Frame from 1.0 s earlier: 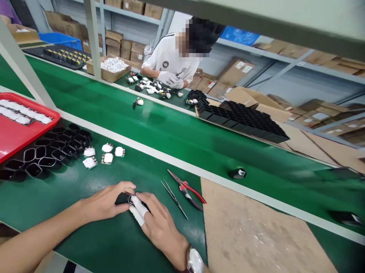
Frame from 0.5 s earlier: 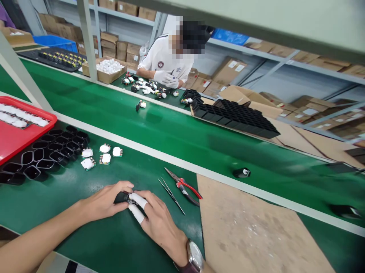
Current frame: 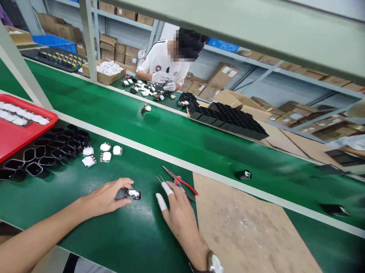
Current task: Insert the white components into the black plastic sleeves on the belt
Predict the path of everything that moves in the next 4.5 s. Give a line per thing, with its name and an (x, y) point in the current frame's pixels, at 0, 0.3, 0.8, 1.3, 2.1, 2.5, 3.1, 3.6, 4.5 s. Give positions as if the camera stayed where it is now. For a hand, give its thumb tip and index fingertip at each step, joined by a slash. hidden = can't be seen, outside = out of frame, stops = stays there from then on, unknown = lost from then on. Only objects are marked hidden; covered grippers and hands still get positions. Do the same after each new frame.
black sleeve with white insert: (129, 194) (129, 196) (128, 196) (128, 195) (129, 195) (129, 196) (134, 197) (139, 140) (141, 132)
metal tweezers: (168, 193) (154, 200) (151, 201) (150, 201) (146, 204) (149, 204) (166, 187) (176, 190) (172, 198)
left hand: (128, 201)/(132, 183) (129, 201)/(133, 183) (128, 201)/(134, 183) (128, 201)/(134, 184) (130, 201)/(135, 188) (129, 202)/(134, 188) (130, 203)/(137, 197) (134, 145)/(134, 144) (59, 165)/(59, 158)
right hand: (160, 195)/(160, 183) (162, 206)/(155, 199) (161, 208)/(154, 213) (160, 209)/(157, 222) (158, 217)/(152, 225) (159, 214)/(154, 222) (168, 188)/(162, 182) (171, 193)/(162, 183) (167, 194)/(161, 189)

